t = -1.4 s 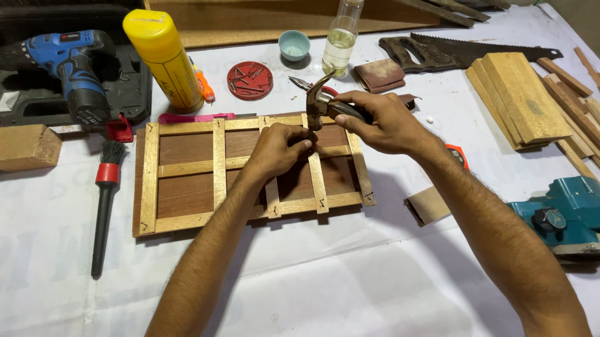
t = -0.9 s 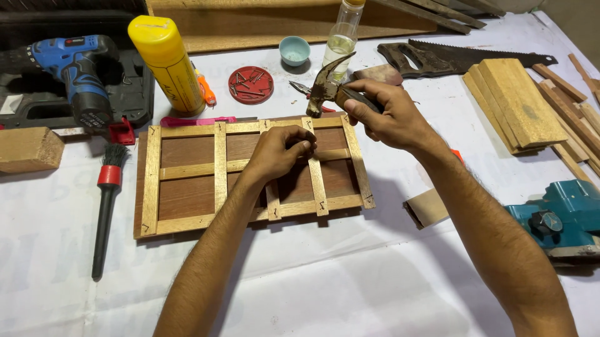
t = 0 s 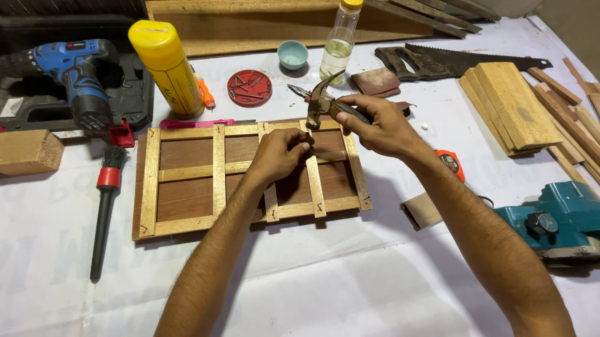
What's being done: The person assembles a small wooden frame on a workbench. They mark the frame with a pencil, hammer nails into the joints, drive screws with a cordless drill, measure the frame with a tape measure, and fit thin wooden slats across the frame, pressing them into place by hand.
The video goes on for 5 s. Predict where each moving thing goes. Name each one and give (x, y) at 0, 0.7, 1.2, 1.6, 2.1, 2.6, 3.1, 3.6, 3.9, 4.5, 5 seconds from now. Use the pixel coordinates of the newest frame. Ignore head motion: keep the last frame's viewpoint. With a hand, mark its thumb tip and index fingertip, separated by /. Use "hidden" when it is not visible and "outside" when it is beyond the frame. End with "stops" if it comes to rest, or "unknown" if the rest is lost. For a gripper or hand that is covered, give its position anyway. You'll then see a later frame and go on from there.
claw hammer with dark handle: (334, 106) (385, 115) (413, 143) (404, 140) (399, 151) stops
small brown stick: hidden (308, 149) (348, 153) (378, 156) stops
left hand: (308, 145)/(310, 140) (310, 143)/(310, 139) (377, 153)/(377, 145) (377, 161)/(366, 150) (228, 156)/(215, 151) (154, 195)/(127, 192) (153, 193)/(134, 185) (154, 196)/(138, 199) (154, 196)/(140, 193) (186, 155)/(166, 143) (233, 108)/(224, 104)
right hand: (340, 117)/(333, 107) (392, 126)/(388, 112) (412, 158)/(419, 144) (398, 155)/(408, 143) (290, 149)/(295, 140) (184, 188)/(183, 172) (184, 184)/(182, 173) (181, 186)/(181, 177) (183, 185)/(183, 174) (237, 142)/(235, 131) (267, 98)/(271, 95)

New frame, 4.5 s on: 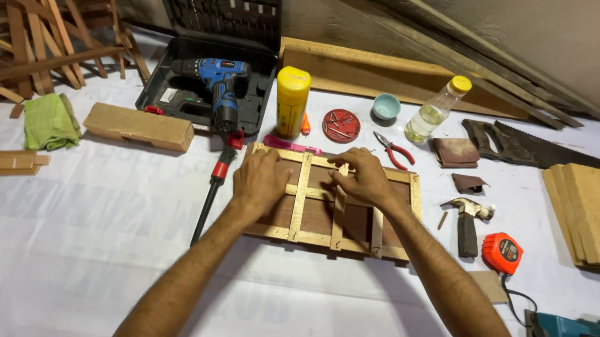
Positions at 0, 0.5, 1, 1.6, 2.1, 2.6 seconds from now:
small metal nail: hidden hidden (337, 127) (373, 135) (487, 186) (470, 205)
left hand: (291, 173)/(276, 159) (331, 142)/(323, 135) (334, 135)/(329, 132) (372, 131)/(374, 119) (481, 189)/(478, 184) (471, 206)/(475, 204)
right hand: (331, 173)/(330, 163) (359, 138)/(361, 136) (339, 128)/(343, 129) (377, 134)/(376, 143) (497, 192)/(487, 195) (461, 228)/(483, 210)

